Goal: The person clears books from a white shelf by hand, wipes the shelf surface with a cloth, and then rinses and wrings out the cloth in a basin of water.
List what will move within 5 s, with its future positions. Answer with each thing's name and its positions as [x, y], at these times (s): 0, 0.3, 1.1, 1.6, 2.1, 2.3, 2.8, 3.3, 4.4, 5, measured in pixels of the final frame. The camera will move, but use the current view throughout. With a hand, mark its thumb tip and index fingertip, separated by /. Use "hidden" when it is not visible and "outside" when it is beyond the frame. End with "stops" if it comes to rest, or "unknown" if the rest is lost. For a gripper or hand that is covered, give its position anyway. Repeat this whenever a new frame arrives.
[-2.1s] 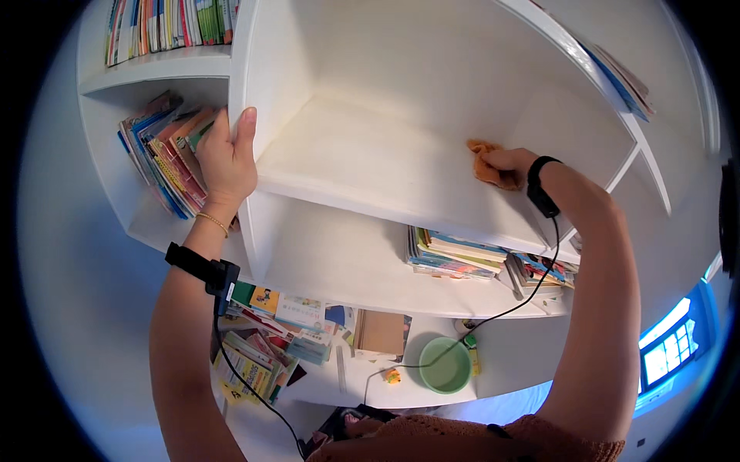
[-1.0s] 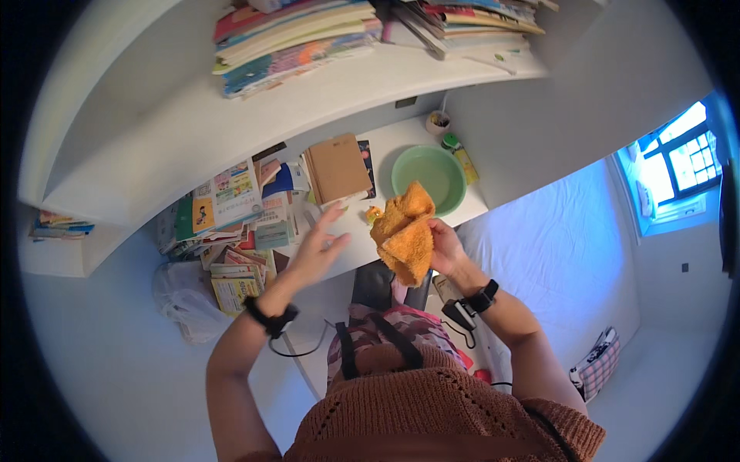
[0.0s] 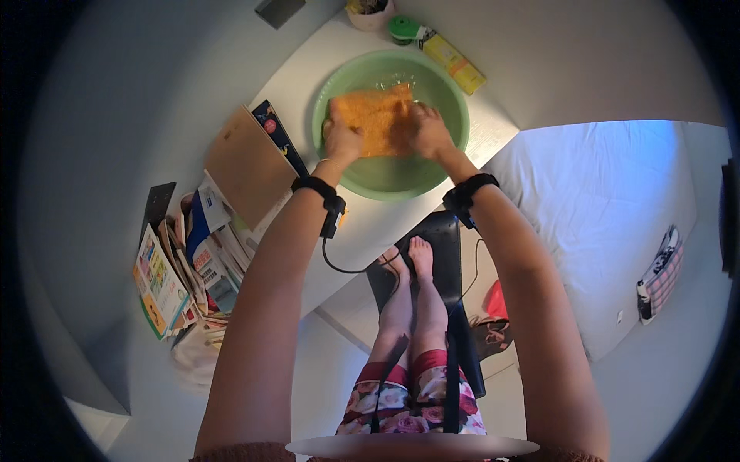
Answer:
orange cleaning cloth: [373, 121] [390, 110] [397, 127] [394, 125] [399, 127] [401, 129] [386, 119] [404, 115] [407, 123] [395, 124]
left hand: [359, 130]/[338, 106] [380, 140]/[375, 106] [394, 103]/[392, 108] [378, 139]/[374, 125] [400, 101]/[402, 112] [382, 102]/[378, 116] [388, 115]/[388, 114] [384, 140]/[388, 111] [386, 126]/[396, 90] [377, 128]/[383, 110]
right hand: [410, 131]/[416, 105] [400, 144]/[397, 113] [403, 100]/[395, 106] [404, 137]/[411, 116] [381, 119]/[376, 118] [397, 104]/[391, 111] [390, 135]/[384, 106] [390, 109]/[385, 111] [394, 134]/[403, 137] [382, 136]/[390, 129]

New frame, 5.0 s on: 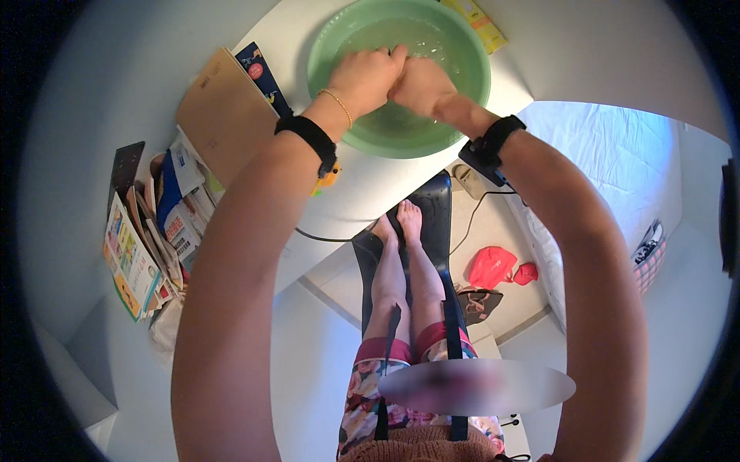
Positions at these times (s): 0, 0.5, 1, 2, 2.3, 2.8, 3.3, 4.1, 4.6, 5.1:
orange cleaning cloth: [411, 75] [399, 74] [390, 74] [302, 245] [232, 423] outside hidden hidden hidden hidden
left hand: [382, 80]/[393, 59] [374, 72]/[409, 48] [372, 71]/[374, 64] [279, 268]/[292, 216] [195, 433]/[196, 387] outside unknown
right hand: [388, 89]/[397, 82] [390, 103]/[418, 94] [372, 86]/[384, 75] [297, 287]/[308, 225] [210, 431]/[227, 401] outside unknown

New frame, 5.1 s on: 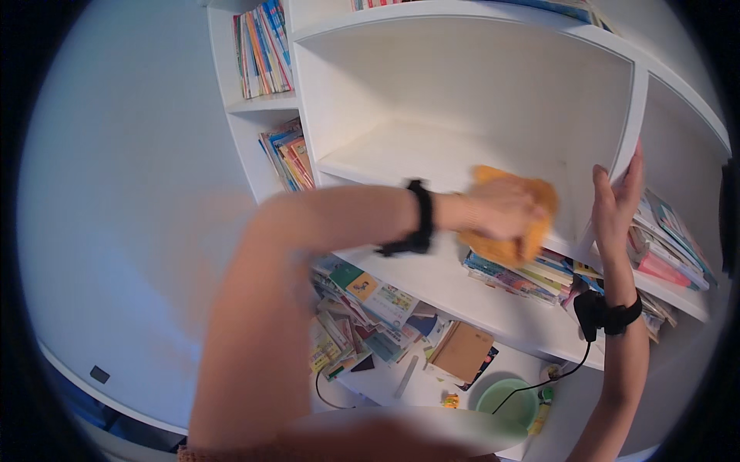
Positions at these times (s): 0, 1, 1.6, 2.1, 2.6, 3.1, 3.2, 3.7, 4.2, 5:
orange cleaning cloth: [512, 217] [351, 169] [342, 176] [441, 216] [414, 310] [365, 138] [372, 160] [392, 136] [439, 137] [527, 237]
left hand: [512, 223]/[517, 206] [363, 150]/[362, 144] [343, 162]/[350, 150] [409, 194]/[441, 189] [428, 305]/[459, 266] [375, 123]/[361, 109] [390, 155]/[373, 141] [412, 136]/[398, 130] [469, 145]/[463, 143] [555, 247]/[563, 224]
right hand: [604, 167]/[631, 133] [607, 174]/[635, 139] [607, 171]/[637, 138] [553, 204]/[614, 183] [416, 255]/[413, 213] [605, 227]/[631, 183] [617, 207]/[650, 166] [597, 216]/[627, 185] [597, 219]/[627, 189] [594, 218]/[627, 182]

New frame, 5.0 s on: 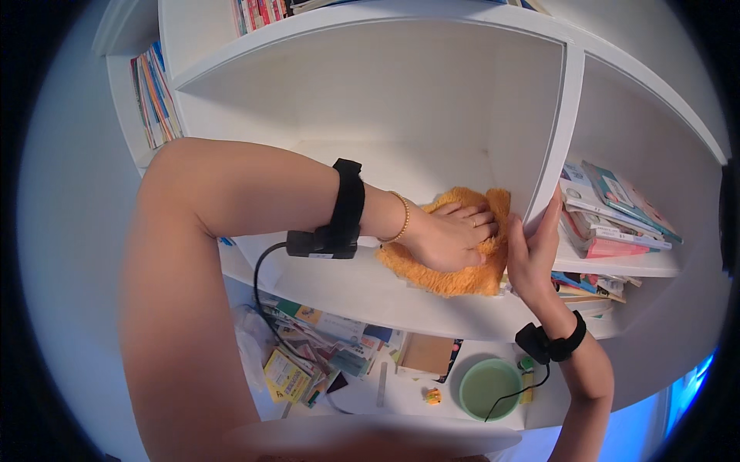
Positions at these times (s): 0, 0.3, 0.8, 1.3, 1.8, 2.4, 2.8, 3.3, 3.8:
orange cleaning cloth: [453, 245] [463, 185] [467, 163] [478, 158] [463, 175] [461, 166] [360, 158] [306, 210] [298, 165]
left hand: [484, 251]/[491, 222] [483, 189]/[488, 184] [473, 169]/[482, 158] [475, 168]/[492, 149] [483, 188]/[488, 165] [491, 166]/[488, 151] [383, 162]/[376, 166] [316, 215]/[314, 190] [312, 163]/[305, 157]

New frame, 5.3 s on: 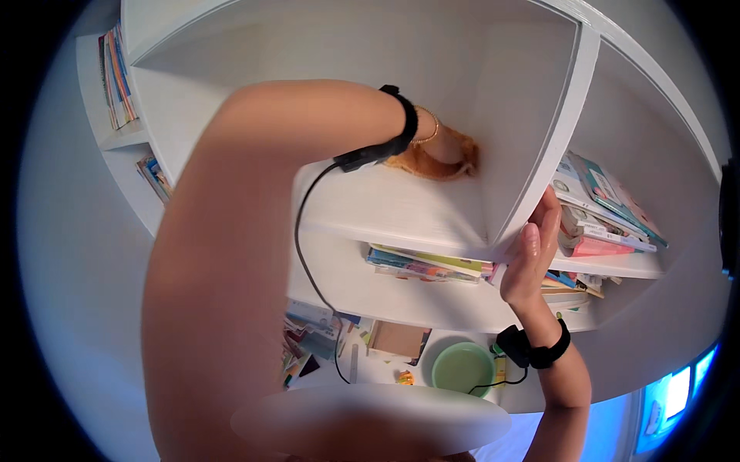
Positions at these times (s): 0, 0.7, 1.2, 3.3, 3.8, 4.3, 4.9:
orange cleaning cloth: [442, 156] [442, 223] [412, 231] [450, 147] [440, 224] [447, 222] [437, 160]
left hand: [465, 168]/[465, 170] [460, 250]/[465, 220] [439, 266]/[466, 244] [464, 154]/[468, 153] [452, 258]/[466, 238] [435, 259]/[461, 245] [462, 167]/[461, 168]
right hand: [536, 224]/[539, 179] [532, 216]/[539, 176] [536, 216]/[545, 182] [518, 226]/[536, 182] [539, 216]/[537, 181] [540, 227]/[540, 182] [551, 230]/[545, 184]

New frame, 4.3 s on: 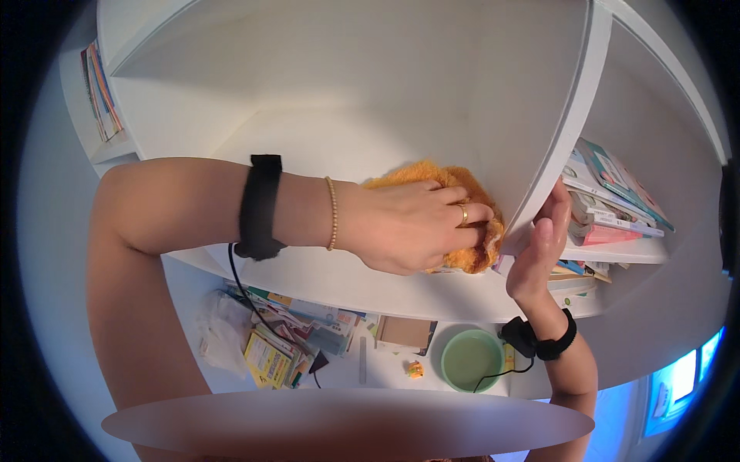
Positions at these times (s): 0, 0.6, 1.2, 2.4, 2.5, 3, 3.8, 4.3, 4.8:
orange cleaning cloth: [451, 215] [437, 149] [365, 129] [180, 219] [178, 190] [238, 145] [250, 139] [267, 119] [325, 122]
left hand: [440, 255]/[466, 238] [464, 155]/[462, 156] [372, 123]/[368, 129] [184, 195]/[195, 176] [179, 152]/[188, 135] [245, 150]/[245, 143] [250, 134]/[247, 133] [272, 90]/[273, 94] [343, 118]/[352, 110]

